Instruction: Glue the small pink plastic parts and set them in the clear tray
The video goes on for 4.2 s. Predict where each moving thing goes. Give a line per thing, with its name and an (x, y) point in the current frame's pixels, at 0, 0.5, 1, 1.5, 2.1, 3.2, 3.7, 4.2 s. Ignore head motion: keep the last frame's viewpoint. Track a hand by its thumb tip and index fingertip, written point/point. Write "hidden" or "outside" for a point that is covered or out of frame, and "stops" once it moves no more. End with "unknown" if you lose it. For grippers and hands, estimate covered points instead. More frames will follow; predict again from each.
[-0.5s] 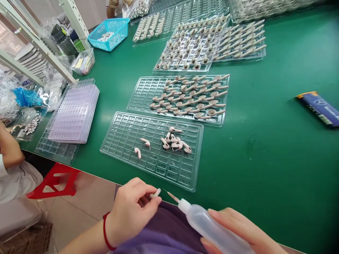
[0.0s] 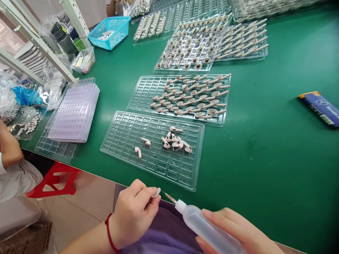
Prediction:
translucent glue bottle: hidden (196, 241) (183, 227) (181, 226) (238, 212) (244, 208) (232, 212) hidden
small pink earbud shell: (156, 193) (164, 212) (163, 207) (163, 205) (142, 145) (146, 108) stops
small pink earbud shell: (146, 142) (146, 142) (146, 142) (146, 142) hidden hidden (158, 179) (164, 204)
left hand: (152, 193)/(158, 193) (169, 212)/(167, 219) (172, 207)/(167, 212) (172, 207)/(168, 212) (143, 148)/(146, 152) (155, 145)/(146, 143) (154, 180)/(158, 174) (168, 210)/(166, 206)

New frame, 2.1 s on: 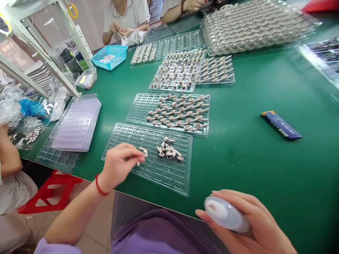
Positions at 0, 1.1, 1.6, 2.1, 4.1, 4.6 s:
small pink earbud shell: (142, 153) (144, 121) stops
small pink earbud shell: hidden hidden (157, 185) (163, 209) (152, 193) (152, 193)
left hand: (142, 157)/(145, 160) (153, 154)/(145, 153) (153, 186)/(156, 181) (166, 213)/(165, 211) (147, 196)/(153, 193) (148, 195)/(153, 193)
right hand: (203, 210)/(211, 197) (210, 205)/(217, 194) (206, 211)/(202, 193) unknown

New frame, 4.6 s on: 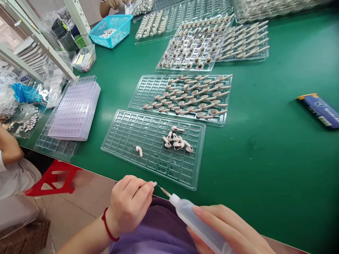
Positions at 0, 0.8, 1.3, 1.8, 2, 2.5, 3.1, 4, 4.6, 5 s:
translucent glue bottle: hidden (181, 228) (179, 227) (179, 225) (219, 228) (246, 209) (245, 211) (247, 210) stops
small pink earbud shell: (153, 185) (162, 206) (162, 205) (161, 206) (157, 209) (162, 190) (168, 193) (146, 104) stops
bunch of pink earbud shells: (175, 141) (175, 141) (175, 141) (175, 141) (175, 141) (175, 141) (175, 141) (175, 141) (174, 138) (153, 148)
left hand: (149, 186)/(155, 185) (168, 207)/(167, 214) (167, 205)/(166, 213) (167, 207)/(168, 213) (163, 213)/(162, 211) (164, 191)/(163, 189) (169, 195)/(170, 193) (144, 99)/(149, 100) (176, 151)/(180, 139) (153, 156)/(162, 151)

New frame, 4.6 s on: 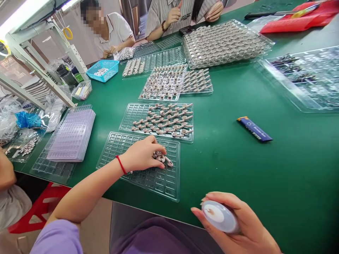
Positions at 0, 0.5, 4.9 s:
translucent glue bottle: (220, 217) (219, 215) (182, 252)
small pink earbud shell: hidden (147, 164) (156, 226)
bunch of pink earbud shells: (158, 156) (141, 165) (143, 165)
left hand: (163, 168)/(165, 157) (143, 173)/(150, 168) (157, 224)/(158, 229)
right hand: (199, 208)/(207, 200) (199, 208)/(206, 200) (180, 235)/(169, 222)

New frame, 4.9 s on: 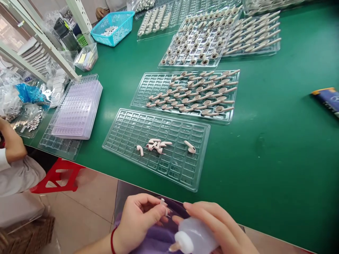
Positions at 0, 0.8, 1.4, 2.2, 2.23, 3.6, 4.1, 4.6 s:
translucent glue bottle: (196, 237) (181, 227) (189, 238) outside outside outside outside outside
small pink earbud shell: (165, 207) (167, 205) (167, 211) (167, 207) (168, 207) (184, 222) (188, 224) (188, 223)
left hand: (167, 206)/(166, 209) (170, 200)/(171, 210) (170, 216)/(173, 215) (163, 207)/(169, 208) (164, 207)/(169, 208) (181, 220)/(186, 225) (184, 224)/(188, 230) (184, 223)/(188, 230)
right hand: (193, 219)/(183, 207) (188, 212)/(176, 209) (187, 215)/(181, 215) (190, 234)/(191, 235) (189, 235)/(189, 235) (210, 232)/(221, 231) (210, 241)/(210, 247) (209, 248)/(202, 246)

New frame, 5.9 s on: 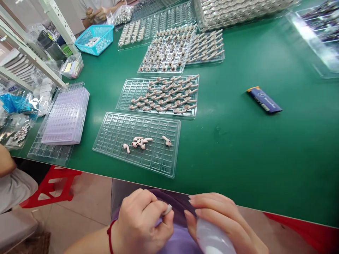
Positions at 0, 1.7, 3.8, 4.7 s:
translucent glue bottle: (215, 239) hidden (195, 195) (190, 205)
small pink earbud shell: (167, 210) (139, 139) hidden hidden
small pink earbud shell: (167, 141) (167, 141) (145, 184) (167, 207)
left hand: (164, 206)/(168, 213) (141, 136)/(143, 137) (150, 189)/(146, 187) (167, 212)/(168, 212)

